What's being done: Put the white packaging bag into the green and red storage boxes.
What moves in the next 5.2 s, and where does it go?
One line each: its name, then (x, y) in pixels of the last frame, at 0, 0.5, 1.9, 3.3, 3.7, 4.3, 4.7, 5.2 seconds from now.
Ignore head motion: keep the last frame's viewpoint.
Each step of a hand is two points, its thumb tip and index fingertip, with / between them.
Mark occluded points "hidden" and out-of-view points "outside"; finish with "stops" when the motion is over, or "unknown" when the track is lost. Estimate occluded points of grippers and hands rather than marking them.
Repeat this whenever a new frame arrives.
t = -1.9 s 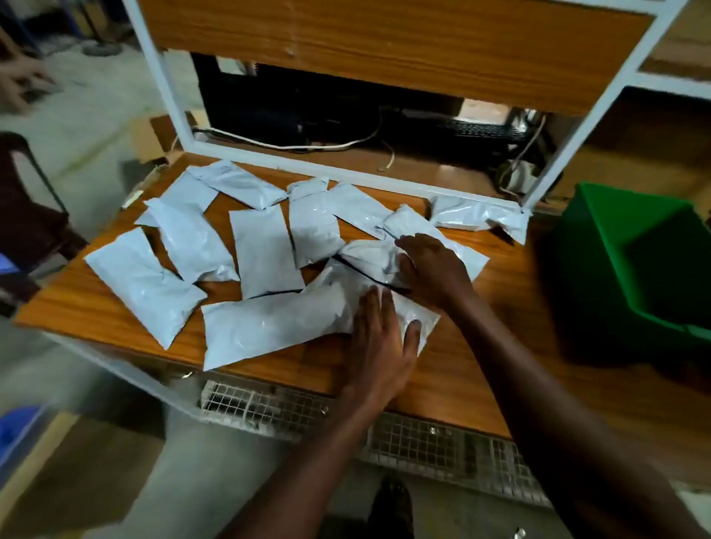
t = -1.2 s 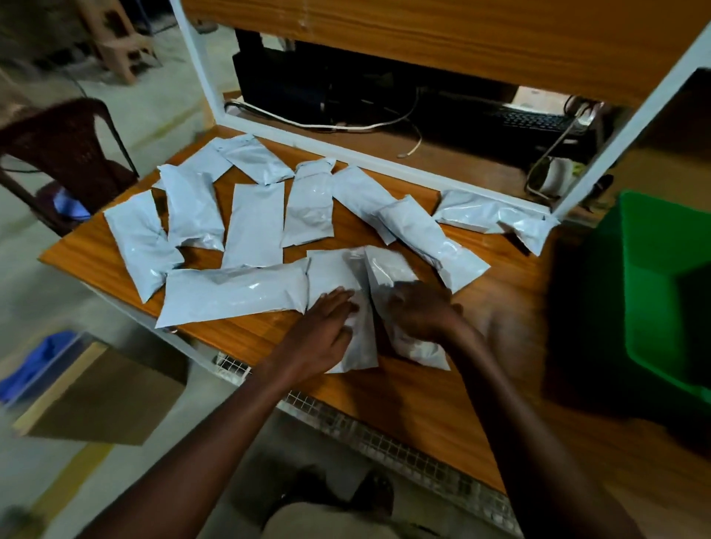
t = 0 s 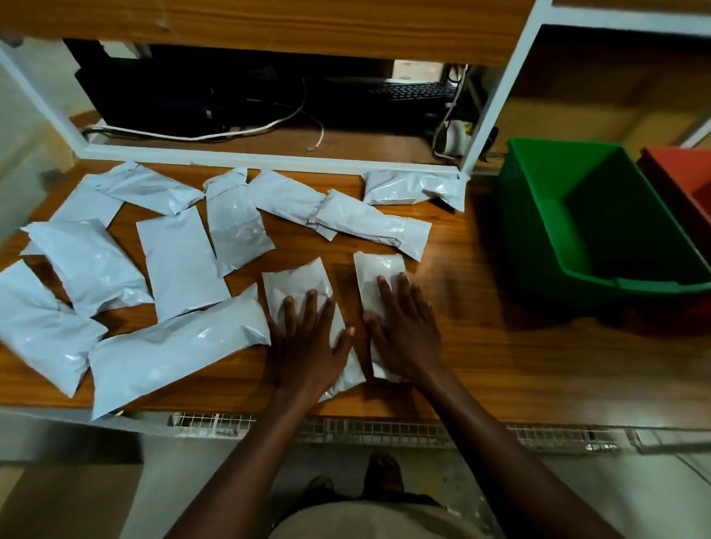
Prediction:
white packaging bag: (311, 328) (326, 328) (600, 173) (545, 218) stops
white packaging bag: (384, 315) (395, 320) (611, 192) (573, 219) stops
long white packaging bag: (180, 350) (180, 350) (180, 350) (180, 350) (180, 350) (180, 350) (199, 338) (186, 348)
left hand: (351, 328)/(329, 292) (345, 329)/(347, 301) (615, 172)/(611, 147) (596, 219)/(560, 186) (438, 337)/(407, 300) (132, 396)/(108, 355) (100, 322)/(90, 294) (195, 258)/(185, 230)
right hand: (367, 315)/(384, 276) (385, 321)/(394, 288) (614, 185)/(614, 166) (628, 199)/(620, 178) (485, 311)/(472, 276) (171, 391)/(190, 348) (125, 361)/(156, 332) (117, 326)/(188, 306)

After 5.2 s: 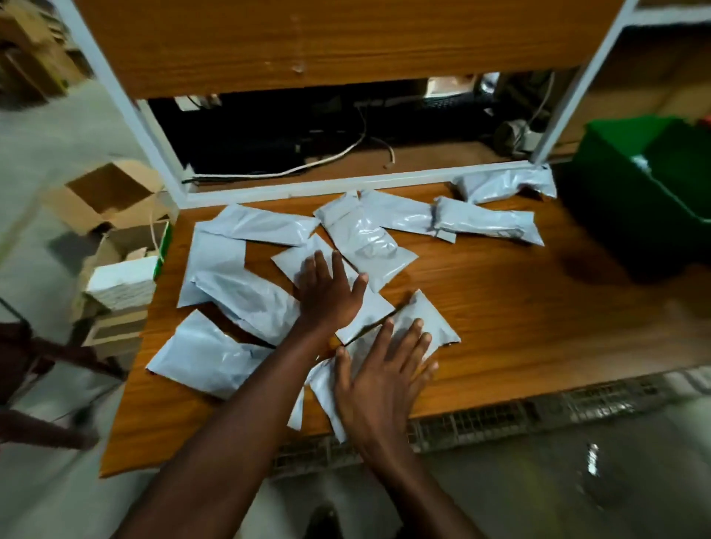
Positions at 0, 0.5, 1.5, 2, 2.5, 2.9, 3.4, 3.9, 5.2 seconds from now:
long white packaging bag: (380, 361) (435, 359) (458, 355) (581, 379) outside outside outside outside outside
flat white packaging bag: (331, 287) (362, 316) (371, 325) (485, 330) outside outside outside outside outside
left hand: (362, 276)/(334, 253) (380, 331)/(379, 287) (393, 334)/(390, 311) (510, 339)/(511, 314) outside outside outside outside outside
right hand: (343, 347)/(393, 317) (416, 359)/(428, 312) (442, 343)/(455, 307) (572, 361)/(604, 329) outside outside outside outside outside

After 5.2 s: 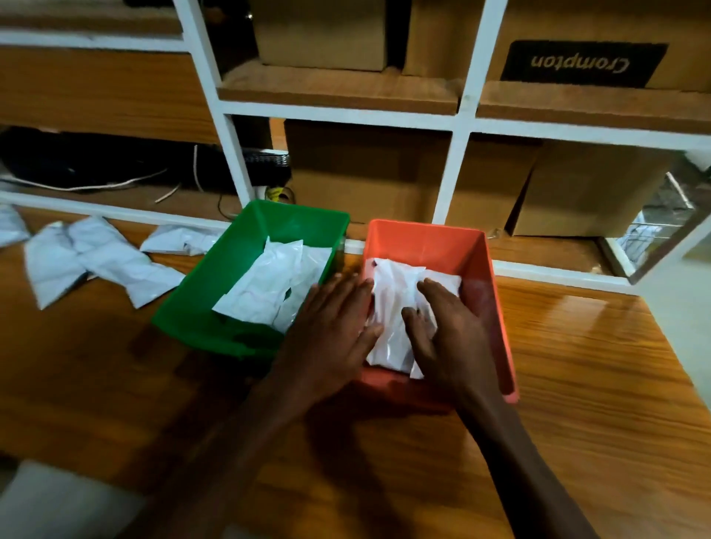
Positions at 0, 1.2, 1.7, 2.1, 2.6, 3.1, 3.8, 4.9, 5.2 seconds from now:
left hand: (380, 322)/(369, 277) outside outside outside outside outside outside outside outside/(58, 538)
right hand: (408, 311)/(420, 284) outside outside outside outside outside outside outside outside

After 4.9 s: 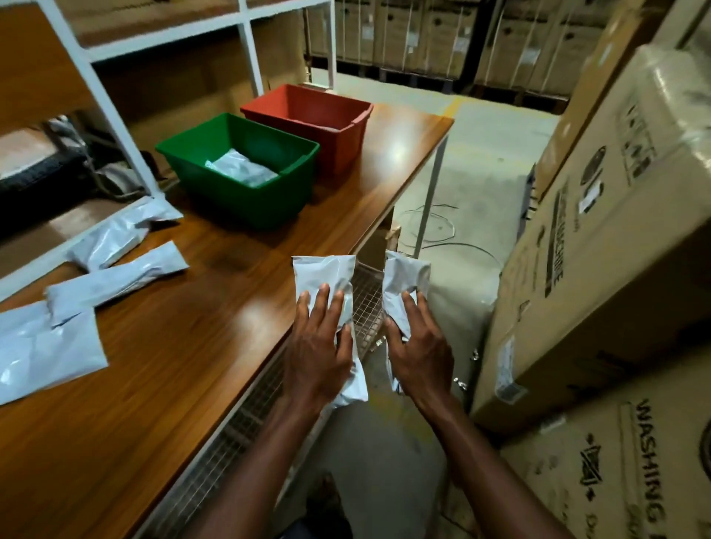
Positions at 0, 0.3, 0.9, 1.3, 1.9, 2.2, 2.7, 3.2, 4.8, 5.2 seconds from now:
white packaging bag: (329, 328) (360, 259) (372, 158) (360, 100) (302, 106) (293, 147) (299, 142) (303, 128) stops
white packaging bag: (405, 317) (419, 263) (410, 158) (391, 102) (316, 95) (308, 137) (313, 131) (311, 124) stops
white packaging bag: (44, 358) (44, 358) (44, 358) (44, 358) (44, 358) (44, 358) (44, 358) (44, 358) (44, 358) (24, 365)
white packaging bag: (117, 280) (117, 280) (117, 280) (117, 280) (117, 280) (117, 280) (117, 280) (117, 280) (117, 280) (132, 284)
left hand: (348, 325)/(338, 290) (374, 254)/(366, 231) (382, 152)/(372, 137) (368, 95)/(350, 79) (305, 92)/(287, 84) (307, 136)/(285, 131) (308, 126)/(288, 121) (345, 100)/(324, 102) (93, 318)/(37, 342) (50, 334)/outside
right hand: (388, 321)/(406, 291) (405, 257)/(420, 237) (403, 154)/(410, 137) (389, 96)/(391, 79) (316, 88)/(309, 81) (307, 136)/(296, 128) (305, 121)/(296, 112) (345, 96)/(335, 93) (111, 288)/(99, 278) (92, 297)/(86, 287)

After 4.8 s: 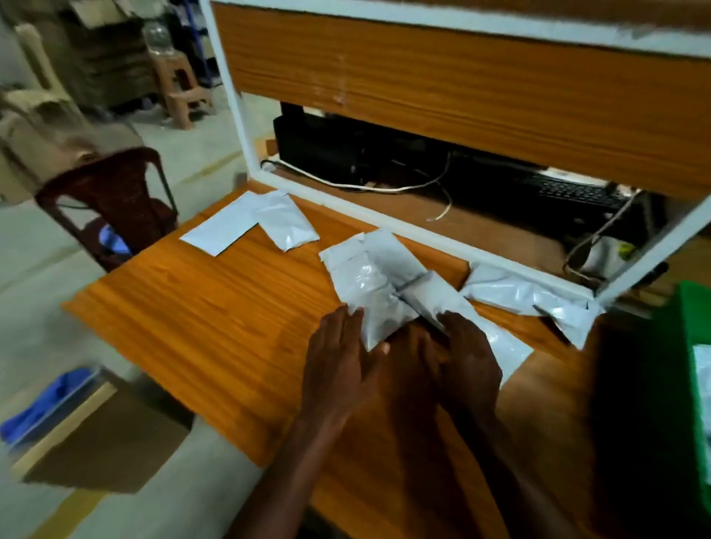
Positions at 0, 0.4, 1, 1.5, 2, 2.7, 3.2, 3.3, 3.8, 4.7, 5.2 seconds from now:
white packaging bag: (364, 289) (363, 289) (341, 314) (346, 317) (389, 361) outside outside outside outside (691, 406) (702, 403)
white packaging bag: (467, 325) (458, 330) (422, 355) (427, 359) (461, 415) outside outside outside outside outside outside
left hand: (385, 342)/(360, 308) (387, 297)/(366, 261) (358, 310)/(374, 280) (360, 316)/(372, 293) (409, 360)/(417, 328) outside outside outside outside outside outside
right hand: (429, 335)/(440, 317) (426, 313)/(440, 297) (392, 320)/(432, 308) (399, 333)/(430, 323) (431, 401)/(455, 384) outside outside outside outside outside outside

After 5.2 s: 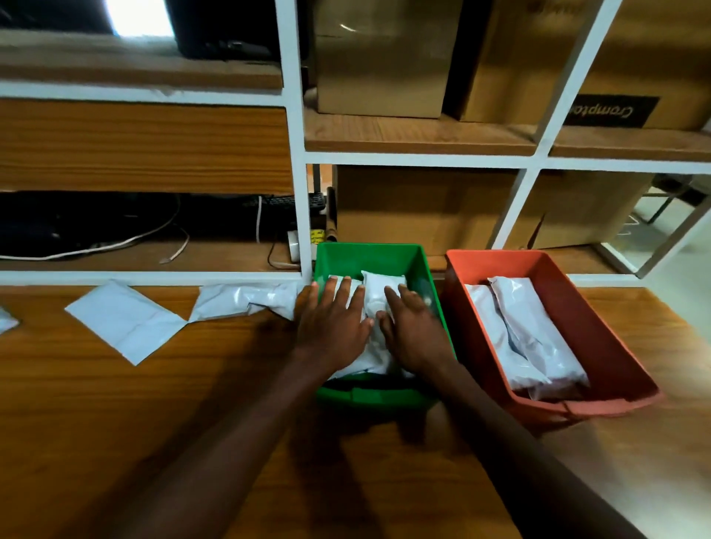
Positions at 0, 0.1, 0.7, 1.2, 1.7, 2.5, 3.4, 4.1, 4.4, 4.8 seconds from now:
white packaging bag: outside outside outside outside outside outside outside outside (23, 491) outside
left hand: (370, 319)/(357, 289) (361, 333)/(349, 300) outside outside outside outside outside outside outside/(11, 412) outside
right hand: (381, 310)/(390, 285) (376, 324)/(384, 300) outside/(235, 515) outside outside outside outside outside outside/(32, 449) outside

